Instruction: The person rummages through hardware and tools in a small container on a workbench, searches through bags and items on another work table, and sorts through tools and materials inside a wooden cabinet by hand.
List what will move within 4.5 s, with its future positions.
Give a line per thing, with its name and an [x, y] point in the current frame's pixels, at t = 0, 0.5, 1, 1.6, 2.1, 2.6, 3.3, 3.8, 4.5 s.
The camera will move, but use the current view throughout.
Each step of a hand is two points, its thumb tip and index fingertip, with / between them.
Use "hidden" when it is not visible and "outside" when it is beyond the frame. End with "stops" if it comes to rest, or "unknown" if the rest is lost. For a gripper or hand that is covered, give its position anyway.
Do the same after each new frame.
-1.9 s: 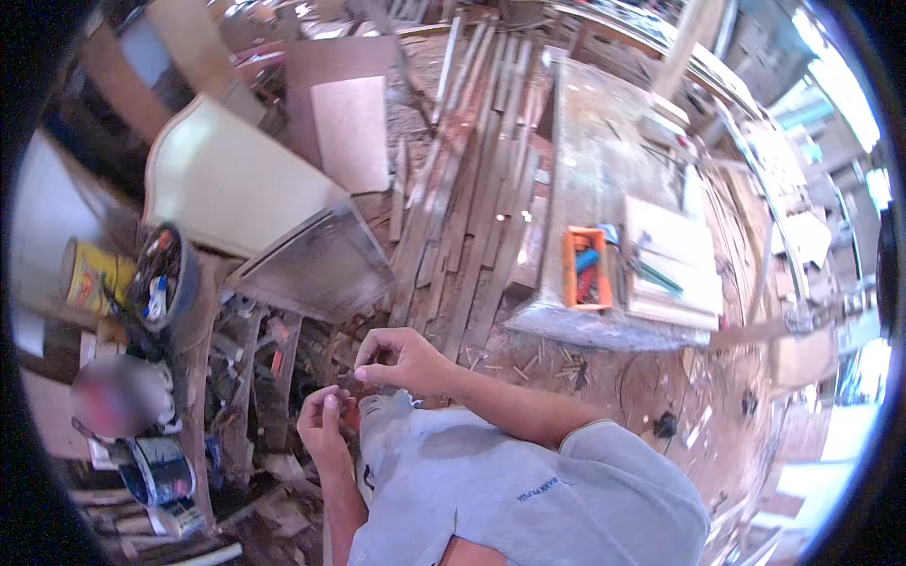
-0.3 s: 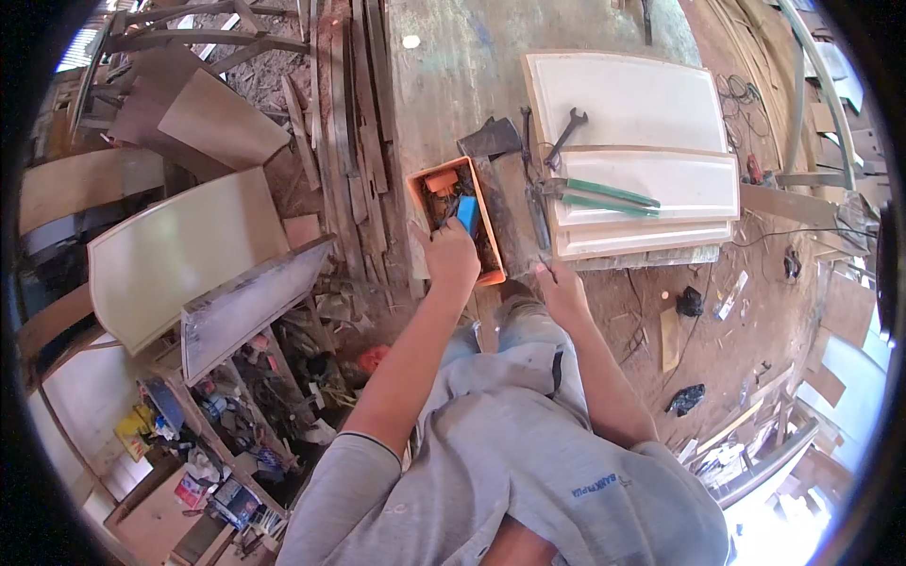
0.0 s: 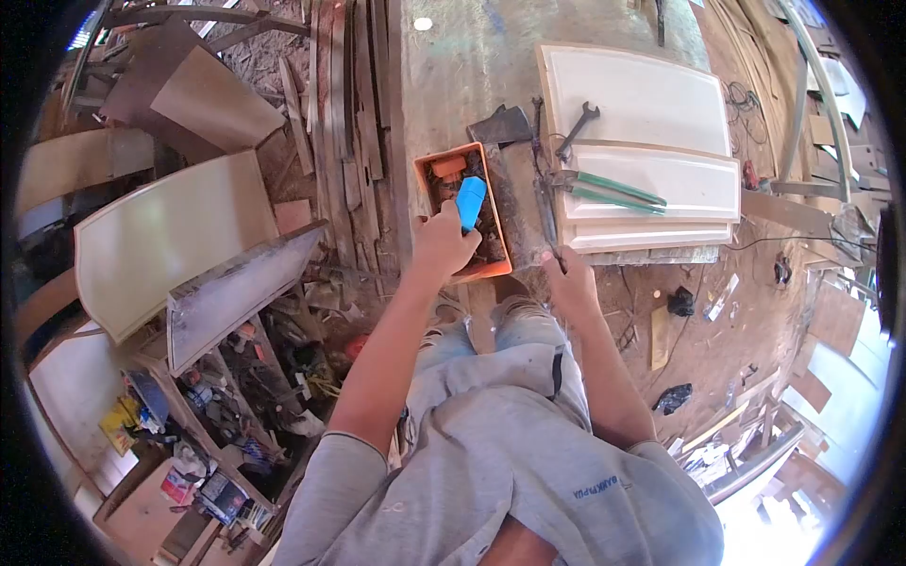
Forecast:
blue plastic case with red pencils: [469, 204] [373, 249] [381, 254] [383, 249] [388, 249] [383, 255] [389, 253] [381, 257] [386, 250]
left hand: [471, 235]/[453, 219] [404, 264]/[398, 257] [411, 269]/[404, 258] [413, 265]/[405, 253] stops
right hand: [546, 256]/[550, 259] [483, 252]/[485, 246] [466, 204]/[474, 208] [476, 233]/[472, 226] [472, 235]/[477, 235] [483, 211]/[474, 216] [476, 241]/[482, 242] [467, 237]/[465, 232] [474, 226]/[468, 219]

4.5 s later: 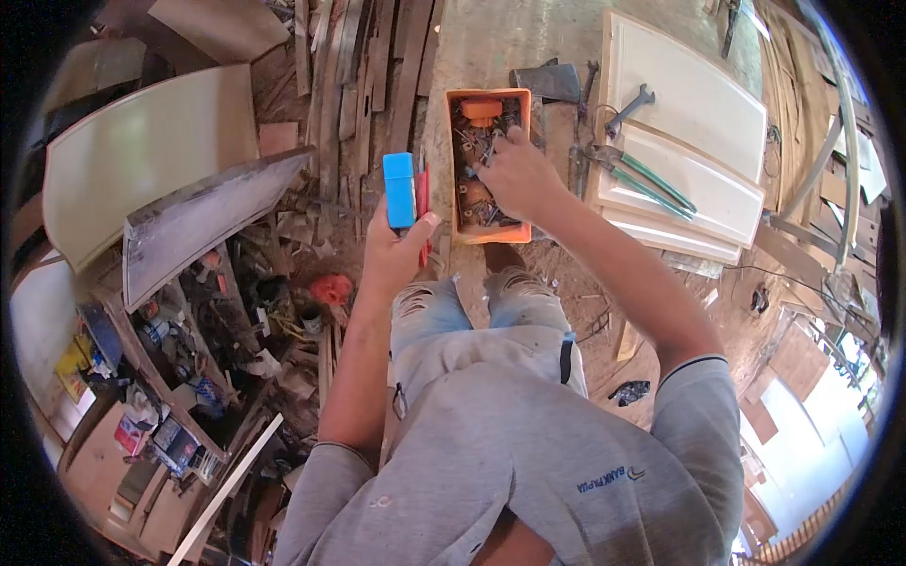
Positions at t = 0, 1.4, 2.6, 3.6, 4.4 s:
blue plastic case with red pencils: [402, 192] [409, 193] [420, 196] [427, 194] [448, 182]
small orange plastic block: [481, 109] [481, 109] [464, 139] [480, 190] [480, 190]
left hand: [431, 217]/[420, 199] [434, 215]/[422, 200] [443, 225]/[430, 205] [452, 222]/[440, 202] [467, 206]/[448, 186]
right hand: [501, 182]/[494, 172] [499, 191]/[502, 186] [486, 151]/[487, 144] [490, 148]/[481, 118] [510, 225]/[516, 221]

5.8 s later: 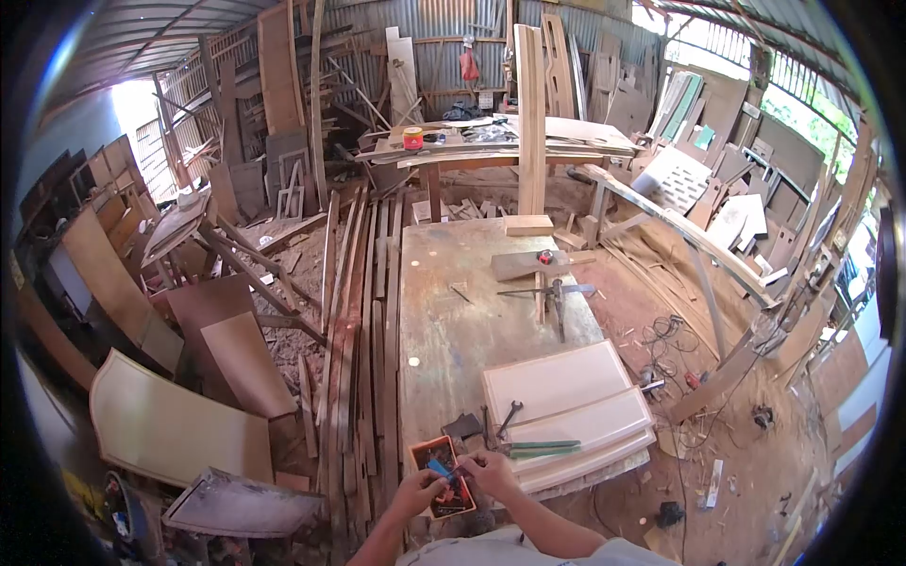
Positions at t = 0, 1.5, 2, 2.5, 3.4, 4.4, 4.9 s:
small thin metal bit: hidden outside outside [713, 512] [711, 342] [615, 198] [571, 159]
left hand: [446, 480]/[446, 480] outside outside [713, 511]/[705, 512] [712, 339]/[708, 345] [614, 197]/[614, 200] [570, 158]/[570, 161]
right hand: [463, 458]/[463, 467] outside outside [718, 512]/[715, 511] [713, 343]/[711, 343] [616, 198]/[615, 198] [572, 159]/[571, 159]

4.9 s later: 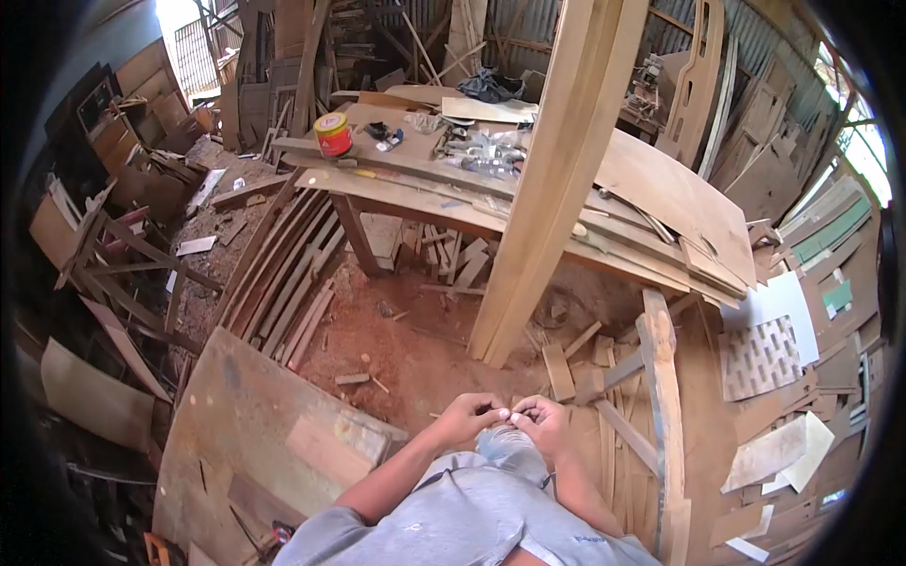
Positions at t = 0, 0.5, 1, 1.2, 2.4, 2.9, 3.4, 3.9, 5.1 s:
small thin metal bit: [510, 415] [446, 260] [414, 183] [405, 169] hidden hidden hidden hidden [418, 173]
large black plastic bag: [490, 86] [490, 86] [490, 86] [490, 86] [490, 86] [490, 86] [457, 88] [424, 109] [424, 109]
crumpled translucent beige plastic bag: [422, 123] [422, 123] [422, 123] [422, 123] [416, 107] [419, 96] [419, 96] hidden hidden
left hand: [505, 413]/[503, 416] [444, 262]/[444, 269] [412, 182]/[411, 189] [403, 168]/[402, 174] [384, 130]/[383, 131] [412, 143]/[411, 141] [414, 144]/[411, 143] [410, 150]/[411, 145] [416, 173]/[413, 178]
right hand: [514, 416]/[514, 411] [452, 257]/[451, 256] [432, 177]/[433, 178] [436, 147]/[440, 150] [417, 121]/[428, 108] [472, 89]/[478, 85] [423, 96]/[427, 90] [403, 117]/[408, 111] [420, 169]/[421, 174]

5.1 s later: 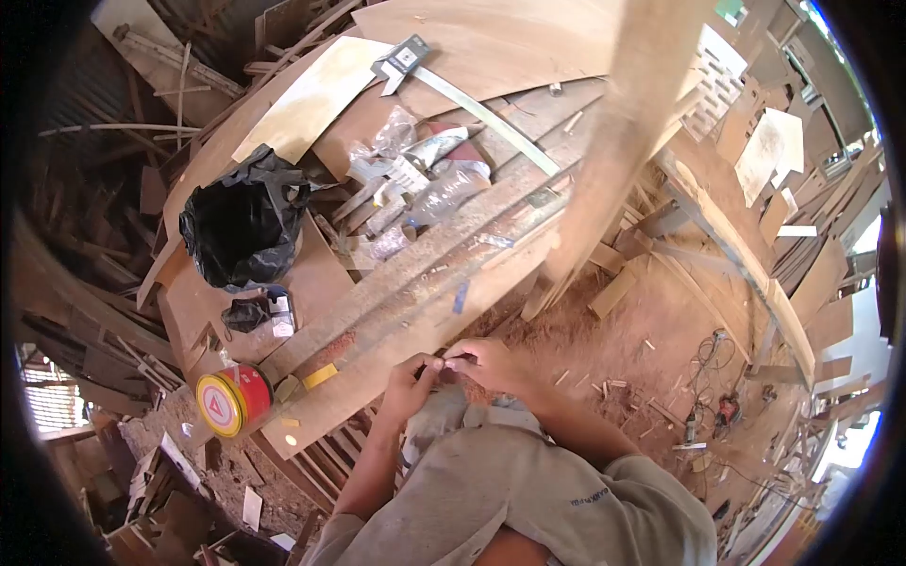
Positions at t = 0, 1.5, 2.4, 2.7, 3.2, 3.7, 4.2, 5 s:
small thin metal bit: [443, 362] [726, 349] hidden hidden [767, 493] [747, 541] outside outside
left hand: [441, 364]/[442, 369] [728, 346]/[723, 343] [792, 396]/[789, 395] [797, 418]/[794, 417] [769, 490]/[768, 489] [749, 539]/[747, 537] outside outside
right hand: [451, 363]/[451, 358] [732, 362]/[726, 363] [790, 408]/[784, 410] [795, 426]/[789, 429] [767, 494]/[765, 495] [748, 544]/[746, 543] outside outside

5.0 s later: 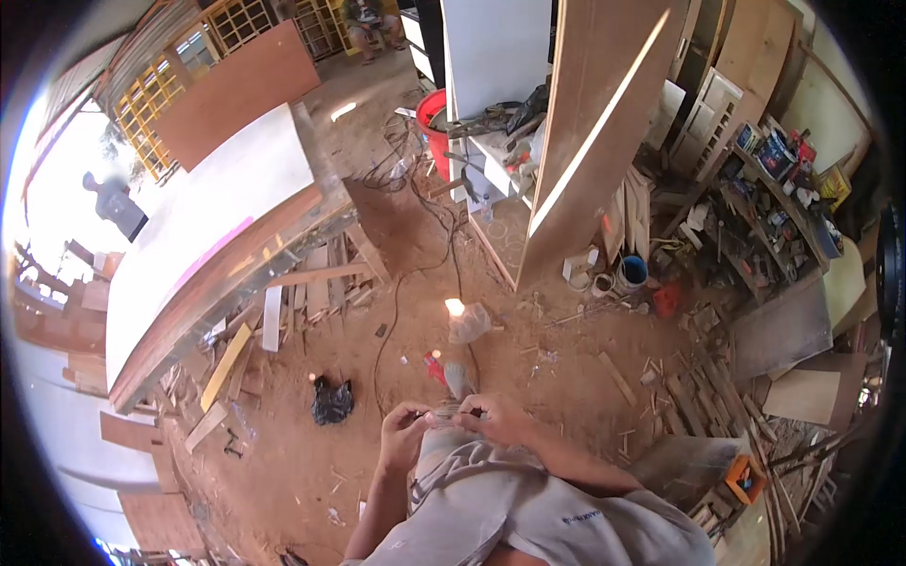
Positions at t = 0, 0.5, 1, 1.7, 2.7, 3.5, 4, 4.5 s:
long brown rectangular block: hidden [528, 126] [528, 126] [544, 136] [545, 104] stops
left hand: [434, 417]/[430, 411] [446, 182]/[448, 183] [488, 131]/[486, 134] [536, 91]/[532, 89] [502, 86]/[499, 86] [506, 101]/[517, 84] [500, 90]/[502, 89] [505, 89]/[510, 90]
right hand: [456, 422]/[462, 419] [470, 215]/[471, 210] [504, 136]/[514, 142] [517, 132]/[529, 139] [515, 97]/[530, 91] [509, 112]/[536, 113] [495, 113]/[520, 111] [495, 108]/[513, 112]

